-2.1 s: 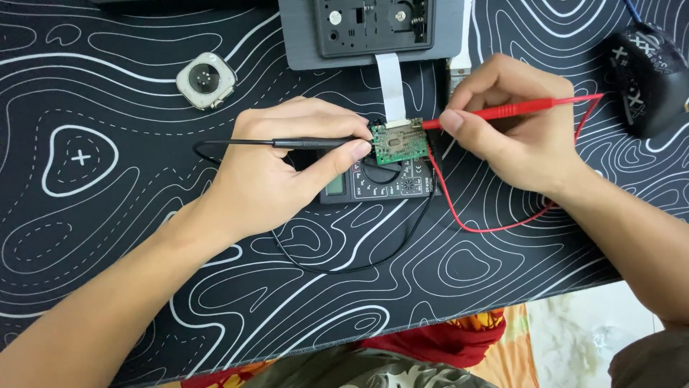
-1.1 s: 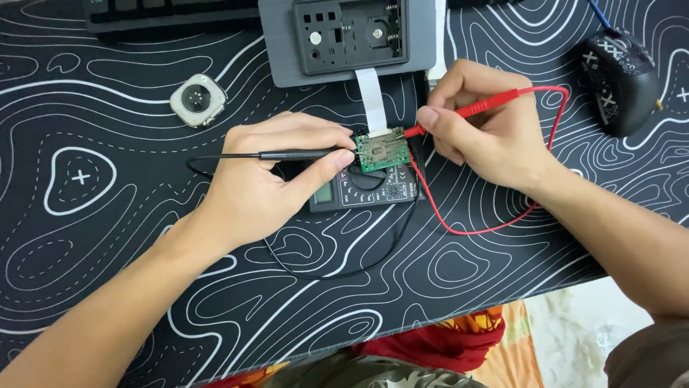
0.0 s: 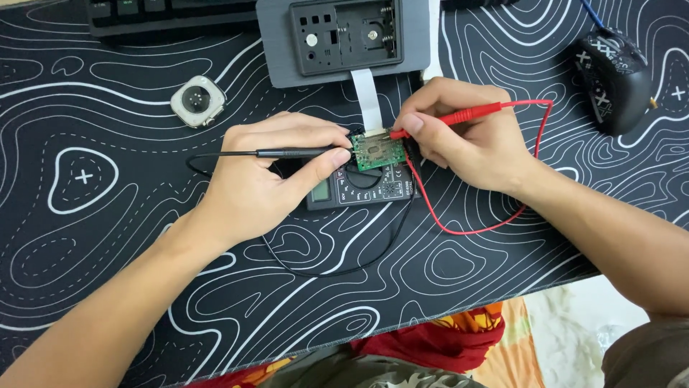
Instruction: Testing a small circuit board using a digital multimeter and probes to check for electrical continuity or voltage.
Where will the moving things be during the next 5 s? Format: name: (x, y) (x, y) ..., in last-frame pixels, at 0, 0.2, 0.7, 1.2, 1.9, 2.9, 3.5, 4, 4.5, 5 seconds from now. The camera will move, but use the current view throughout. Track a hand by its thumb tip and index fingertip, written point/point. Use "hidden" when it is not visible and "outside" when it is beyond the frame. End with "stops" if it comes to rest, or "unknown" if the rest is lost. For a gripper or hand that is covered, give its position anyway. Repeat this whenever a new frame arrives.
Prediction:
red multimeter probe: (450, 120) (453, 117) (462, 113) (465, 114) (463, 139) (462, 135) (462, 125) stops
black multimeter probe: (295, 153) (295, 152) (296, 152) (295, 152) (295, 152) (295, 152) (294, 152) (295, 155) (320, 171) (320, 169)
left hand: (344, 155)/(349, 144) (342, 154)/(349, 143) (342, 154)/(349, 143) (343, 154)/(348, 143) (343, 154)/(348, 143) (342, 155)/(349, 141) (343, 155)/(348, 141) (342, 155)/(351, 146) (357, 175)/(364, 154) (356, 169)/(365, 154)
right hand: (408, 117)/(402, 126) (411, 112)/(405, 126) (419, 106)/(413, 125) (424, 106)/(418, 124) (418, 142)/(413, 135) (418, 143)/(413, 134) (417, 125)/(416, 134) (415, 126)/(413, 135) (420, 125)/(416, 129) (420, 124)/(416, 128)

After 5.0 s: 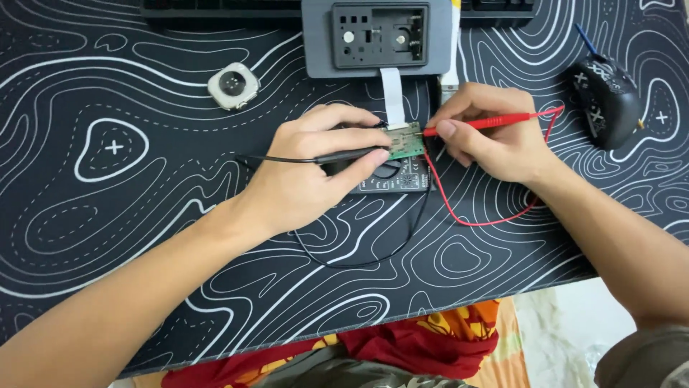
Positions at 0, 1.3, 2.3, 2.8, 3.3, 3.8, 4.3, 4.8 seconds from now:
red multimeter probe: (477, 124) (475, 125) (474, 123) (475, 121) (474, 124) (455, 136) (450, 139) (447, 135)
black multimeter probe: (347, 155) (340, 155) (345, 148) (347, 149) (346, 153) (343, 152) (332, 150) (339, 159)
right hand: (438, 123)/(433, 127) (435, 123)/(433, 133) (435, 121)/(433, 133) (435, 120)/(432, 130) (433, 121)/(427, 129) (415, 128)/(405, 136) (415, 130)/(406, 140) (407, 131)/(402, 139)

